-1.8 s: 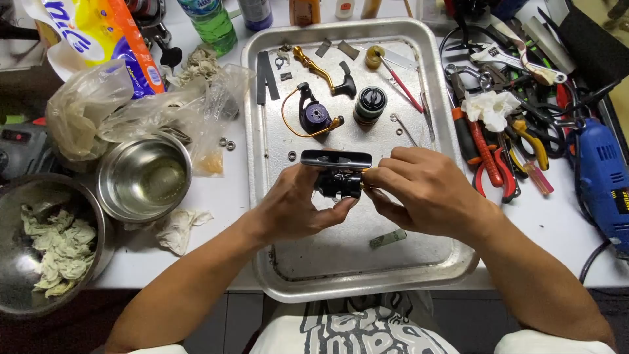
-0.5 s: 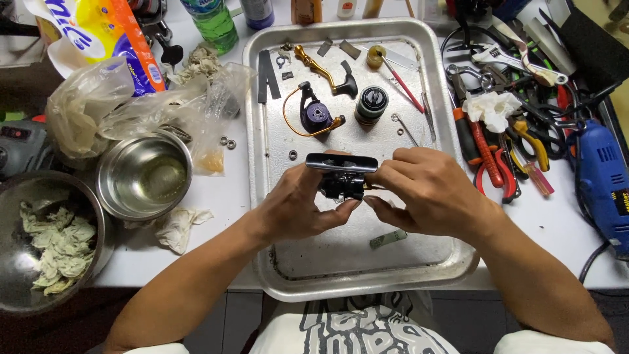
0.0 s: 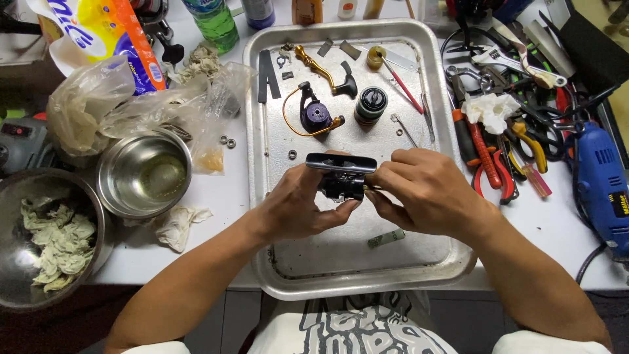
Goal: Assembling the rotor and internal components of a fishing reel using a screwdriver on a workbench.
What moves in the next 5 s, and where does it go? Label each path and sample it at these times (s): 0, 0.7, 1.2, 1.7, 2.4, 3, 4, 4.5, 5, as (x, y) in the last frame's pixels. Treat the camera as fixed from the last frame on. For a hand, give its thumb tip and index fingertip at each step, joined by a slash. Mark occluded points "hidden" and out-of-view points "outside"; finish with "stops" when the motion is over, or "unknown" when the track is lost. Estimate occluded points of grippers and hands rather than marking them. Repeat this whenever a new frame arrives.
black fishing reel body: (341, 183) (341, 185) (340, 185) (343, 185) (341, 184) (338, 183) (341, 183) (340, 182) (304, 144)
yellow-handled screwdriver: hidden hidden hidden hidden (378, 172) (375, 172) (384, 180) (388, 183) (346, 178)
left hand: (355, 201)/(347, 169) (354, 201)/(350, 168) (351, 201)/(348, 172) (351, 201)/(349, 169) (353, 203)/(348, 173) (350, 202)/(343, 168) (352, 202)/(347, 170) (350, 202)/(345, 167) (324, 159)/(301, 121)
right hand: (370, 189)/(377, 188) (374, 186)/(379, 189) (372, 187)/(378, 189) (370, 191)/(376, 188) (371, 185)/(378, 190) (372, 185)/(372, 186) (370, 190)/(373, 186) (374, 192)/(391, 184) (480, 121)/(505, 132)

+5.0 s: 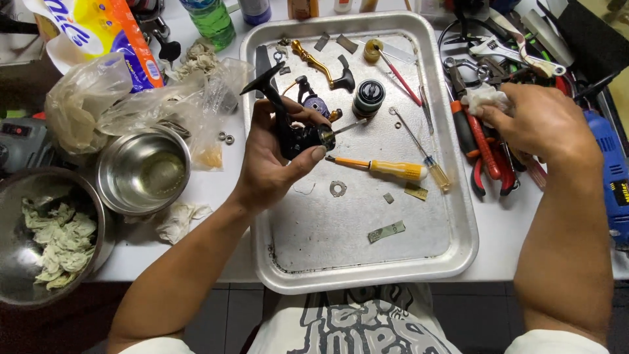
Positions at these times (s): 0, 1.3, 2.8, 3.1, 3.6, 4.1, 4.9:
black fishing reel body: (300, 136) (304, 158) (316, 172) (317, 173) (319, 175) (321, 175) (317, 171)
flat metal retainer ring: (337, 188) (337, 188) (335, 203) (362, 182) (358, 185) (338, 180) (325, 180)
crumpled white tissue: (485, 99) (466, 101) stops
left hand: (320, 151)/(297, 113) (296, 157)/(313, 118) (309, 174)/(332, 131) (310, 175)/(333, 135) (310, 179)/(335, 141) (312, 180)/(336, 137) (309, 180)/(330, 134)
right hand: (478, 112)/(503, 122) (344, 193)/(344, 171) (345, 202)/(350, 194) (372, 183)/(374, 178) (371, 179)/(366, 176) (346, 174)/(346, 173) (339, 189)/(340, 165)

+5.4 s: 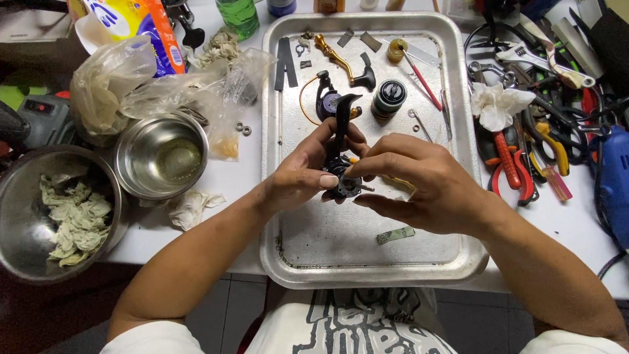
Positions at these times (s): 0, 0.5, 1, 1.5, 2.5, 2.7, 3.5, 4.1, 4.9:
black fishing reel body: (340, 172) (341, 175) (342, 175) (341, 175) (342, 176) (342, 178) (339, 157) stops
flat metal retainer ring: (350, 184) (352, 187) (353, 190) (354, 187) (357, 193) (358, 195) (400, 149) (390, 168) (391, 167)
left hand: (331, 182)/(360, 137) (334, 183)/(363, 141) (336, 186)/(363, 139) (335, 184)/(364, 141) (341, 197)/(367, 140) (344, 199)/(370, 144) (342, 166)/(351, 123) (350, 167)/(355, 122) (354, 169)/(356, 123)
right hand: (358, 203)/(349, 172) (359, 199)/(357, 177) (361, 204)/(351, 180) (363, 199)/(354, 174) (361, 205)/(348, 181) (363, 207)/(351, 184) (396, 163)/(404, 137) (388, 180)/(384, 158) (379, 182)/(386, 149)

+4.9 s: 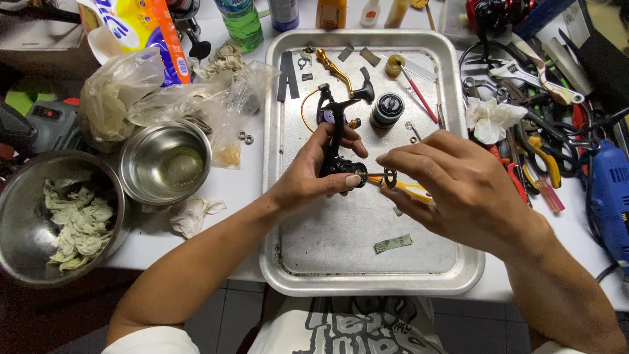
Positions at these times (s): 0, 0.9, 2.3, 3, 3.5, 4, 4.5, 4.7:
black fishing reel body: (341, 167) (343, 175) stops
flat metal retainer ring: (390, 177) (362, 185) (351, 191) stops
left hand: (354, 178)/(356, 134) (350, 189)/(359, 141) (331, 188)/(360, 144) (332, 188)/(359, 145) (332, 189)/(357, 140) (334, 191)/(359, 143) (335, 190)/(359, 146) (337, 187)/(360, 144)
right hand: (378, 191)/(386, 159) (359, 201)/(362, 164) (357, 207)/(355, 179) (357, 208)/(360, 174) (354, 210)/(363, 173) (349, 214)/(364, 174) (350, 207)/(358, 174) (355, 204)/(358, 174)

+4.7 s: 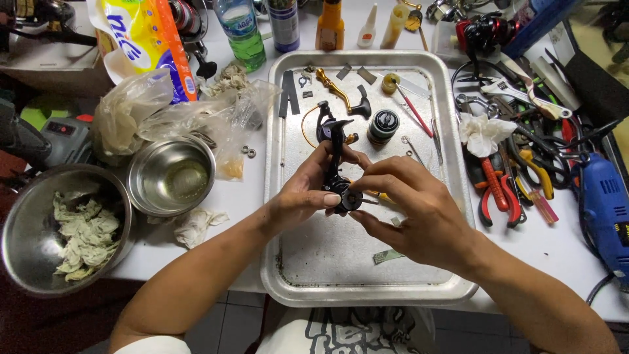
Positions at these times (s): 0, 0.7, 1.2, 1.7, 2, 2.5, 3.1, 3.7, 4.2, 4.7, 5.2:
flat metal retainer ring: (351, 199) (354, 204) (354, 198) (353, 198) (357, 201) (355, 200) (358, 207) (358, 210) (365, 212) (355, 202) (362, 204)
left hand: (336, 198)/(357, 157) (340, 204)/(362, 156) (335, 201)/(357, 158) (335, 201)/(356, 157) (342, 206)/(360, 150) (341, 209)/(359, 157) (347, 217)/(356, 162) (348, 220)/(353, 165) (355, 220)/(370, 171) (339, 212)/(358, 159) (351, 215)/(360, 161)
right hand: (353, 215)/(355, 186) (365, 217)/(351, 198) (350, 225)/(366, 183) (373, 200)/(366, 182) (365, 197)/(366, 189) (384, 167)/(381, 172) (381, 204)/(376, 197) (381, 222)/(374, 202) (382, 210)/(370, 217) (380, 196)/(377, 203) (373, 206)/(374, 203)

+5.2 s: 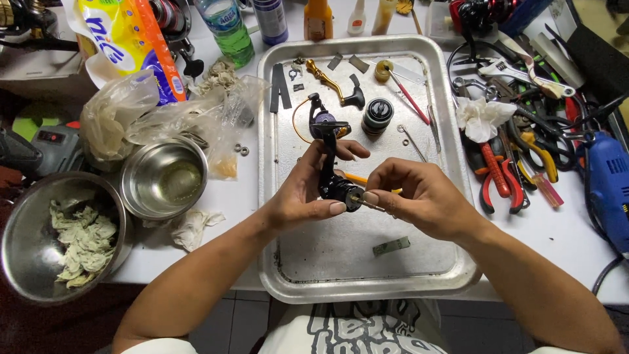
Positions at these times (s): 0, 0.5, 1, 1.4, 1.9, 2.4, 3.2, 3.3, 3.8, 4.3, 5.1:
black fishing reel body: (338, 188) (341, 192) (341, 194) (341, 195) (338, 188) (334, 187) (334, 184) (333, 184) (335, 184) (333, 178) (328, 169)
flat metal retainer ring: (354, 199) (352, 202) (351, 204) (350, 205) (350, 196) (346, 195) (348, 192) (349, 193) (350, 195) (351, 186) (345, 173)
left hand: (342, 211)/(350, 155) (336, 203)/(358, 156) (334, 204)/(359, 160) (336, 208)/(359, 165) (327, 198)/(350, 151) (327, 198)/(349, 148) (332, 197)/(349, 149) (333, 197)/(350, 152) (335, 199)/(350, 153) (338, 200)/(335, 148) (339, 191)/(322, 150)
right hand: (368, 199)/(368, 197) (368, 200)/(371, 197) (361, 200)/(366, 203) (358, 193)/(362, 193) (363, 183)/(362, 184) (362, 206)/(346, 184) (356, 204)/(356, 184) (361, 206)/(357, 184) (363, 193)/(364, 194) (366, 187)/(367, 190) (361, 178)/(360, 177)

